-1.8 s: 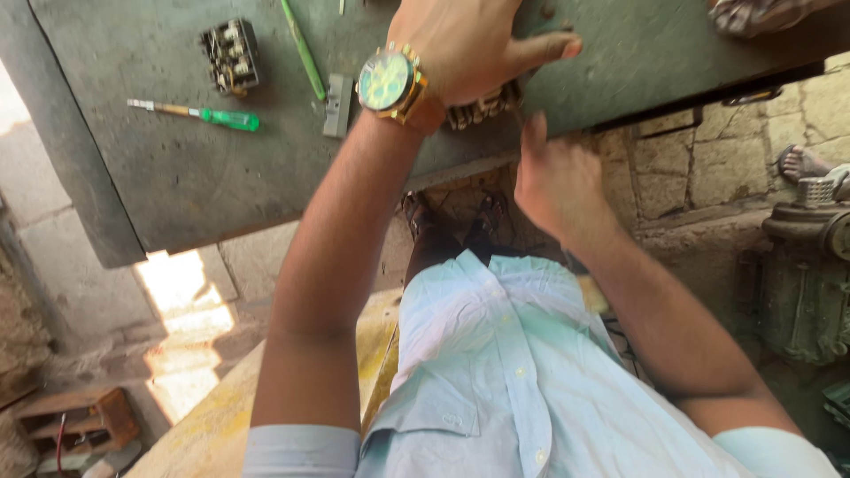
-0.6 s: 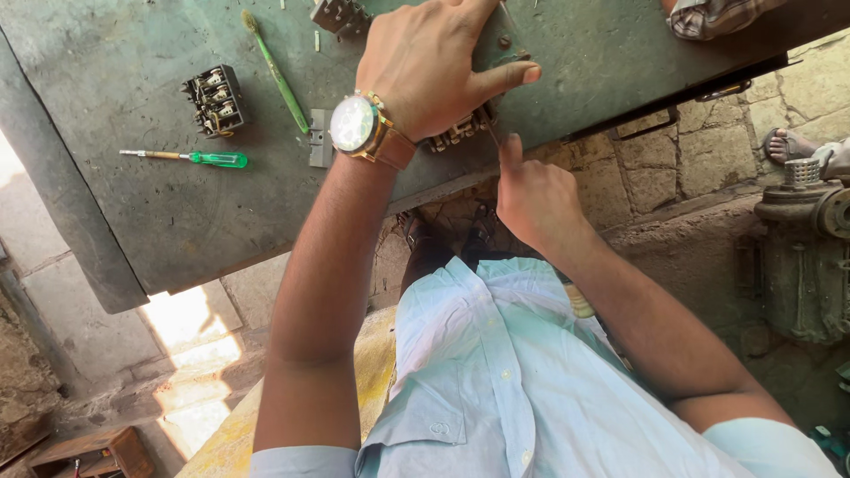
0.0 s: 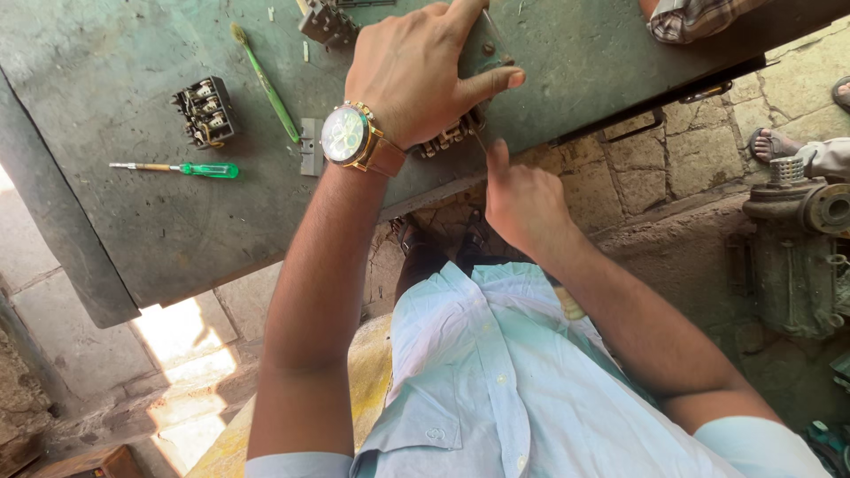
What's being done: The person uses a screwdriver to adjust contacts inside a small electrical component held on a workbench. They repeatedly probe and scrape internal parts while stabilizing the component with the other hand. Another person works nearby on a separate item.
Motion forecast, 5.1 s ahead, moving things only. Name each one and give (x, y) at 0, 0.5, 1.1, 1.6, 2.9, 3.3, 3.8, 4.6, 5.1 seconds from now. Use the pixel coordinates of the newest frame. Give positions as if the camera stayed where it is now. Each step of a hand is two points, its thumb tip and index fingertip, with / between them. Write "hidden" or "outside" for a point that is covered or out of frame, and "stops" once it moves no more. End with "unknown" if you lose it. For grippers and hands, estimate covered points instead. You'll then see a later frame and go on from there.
metal hand file with yellow handle: (521, 220) (518, 224) (519, 230) (510, 223) (532, 203) (524, 206) (515, 207) stops
left hand: (514, 79)/(474, 3) (512, 82)/(466, 15) (516, 81)/(467, 18) (517, 85)/(472, 24) (500, 70)/(435, 33) (507, 66)/(444, 27) unknown
right hand: (497, 176)/(501, 135) (498, 180)/(501, 139) (498, 182)/(506, 141) (491, 178)/(501, 138) (498, 177)/(494, 118) (495, 175)/(486, 116) (489, 171)/(478, 115) stops

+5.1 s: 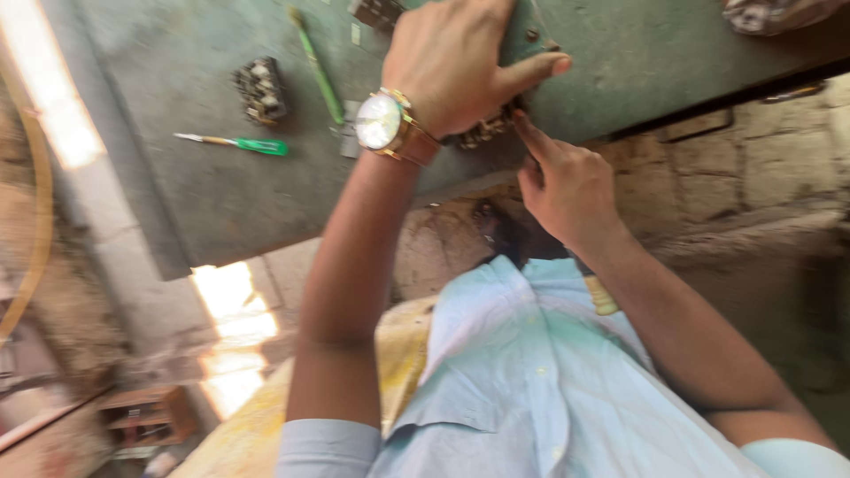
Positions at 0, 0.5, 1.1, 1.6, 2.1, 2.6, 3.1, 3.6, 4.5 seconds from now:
metal hand file with yellow handle: (550, 202) (545, 208) (548, 200) (546, 211) (611, 237) outside outside (586, 214) (562, 236)
left hand: (561, 67)/(496, 19) (551, 74)/(484, 25) (551, 69)/(484, 25) (541, 82)/(480, 30) (540, 56)/(480, 16) (538, 53)/(475, 15) (542, 68)/(479, 27) (559, 66)/(484, 22) (561, 65)/(488, 21)
right hand: (527, 164)/(518, 107) (518, 168)/(514, 109) (521, 162)/(518, 105) (520, 169)/(517, 112) (587, 186)/(588, 130) outside outside (565, 201)/(569, 134) (538, 191)/(535, 130)

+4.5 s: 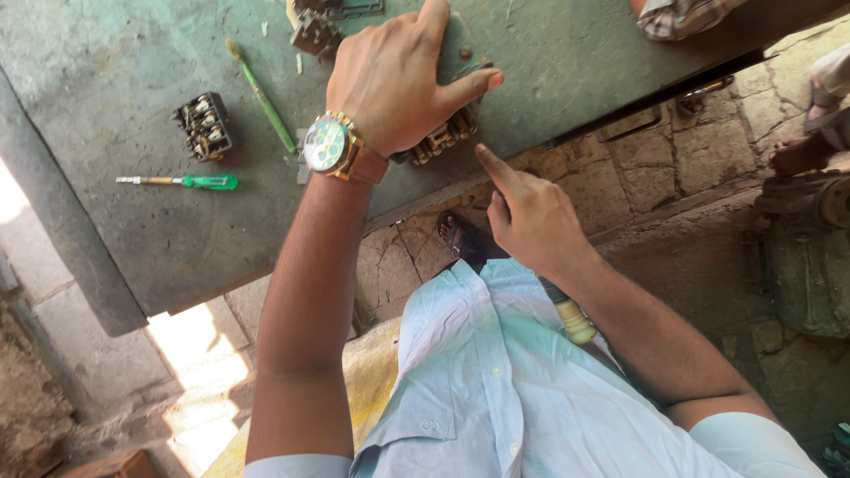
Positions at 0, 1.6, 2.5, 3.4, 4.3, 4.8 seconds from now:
metal hand file with yellow handle: (522, 239) (498, 210) (503, 214) (495, 210) (492, 203) (504, 210)
right hand: (494, 199)/(484, 142) (477, 179)/(466, 124) (478, 174)/(465, 119) (469, 179)/(463, 123) (469, 181)/(460, 125) (477, 178)/(464, 124)

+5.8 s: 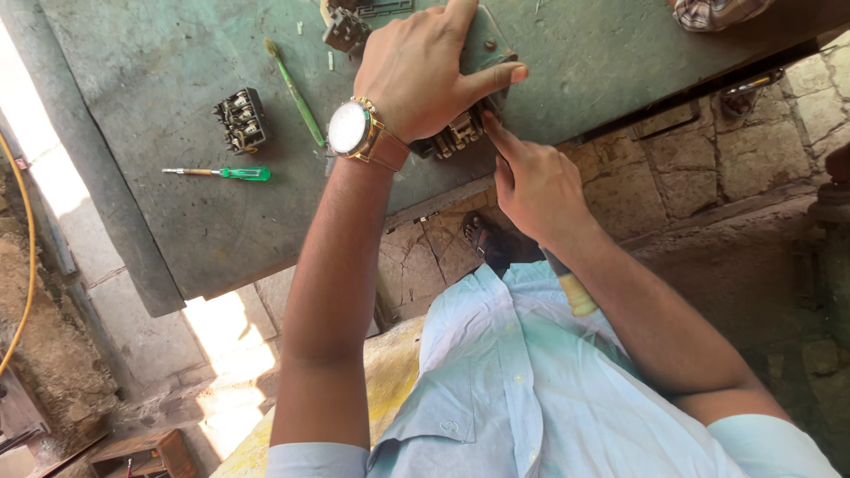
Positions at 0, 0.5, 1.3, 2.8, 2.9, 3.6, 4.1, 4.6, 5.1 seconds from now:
metal hand file with yellow handle: (527, 202) (529, 209) (531, 205) (521, 211) (520, 204) (520, 212) (516, 210) (516, 204) (526, 235)
left hand: (522, 72)/(463, 12) (525, 72)/(460, 26) (527, 75)/(461, 28) (514, 67)/(454, 26) (516, 66)/(454, 25) (518, 69)/(455, 26) stops
right hand: (501, 164)/(489, 112) (501, 165)/(490, 111) (503, 169)/(490, 106) (496, 169)/(487, 110) (497, 168)/(487, 109) (493, 171)/(484, 114) (492, 171)/(484, 112) (494, 172)/(484, 113) (499, 194)/(491, 135)

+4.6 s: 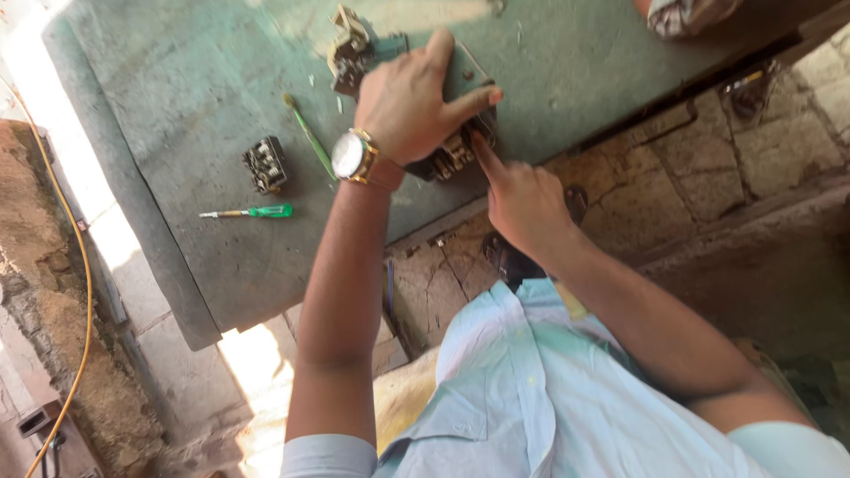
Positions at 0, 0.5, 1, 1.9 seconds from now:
metal hand file with yellow handle: (519, 216) (532, 245) (533, 226) (522, 220)
right hand: (496, 188)/(479, 136) (502, 208)/(487, 154) (501, 186)/(488, 132) (497, 187)/(477, 131)

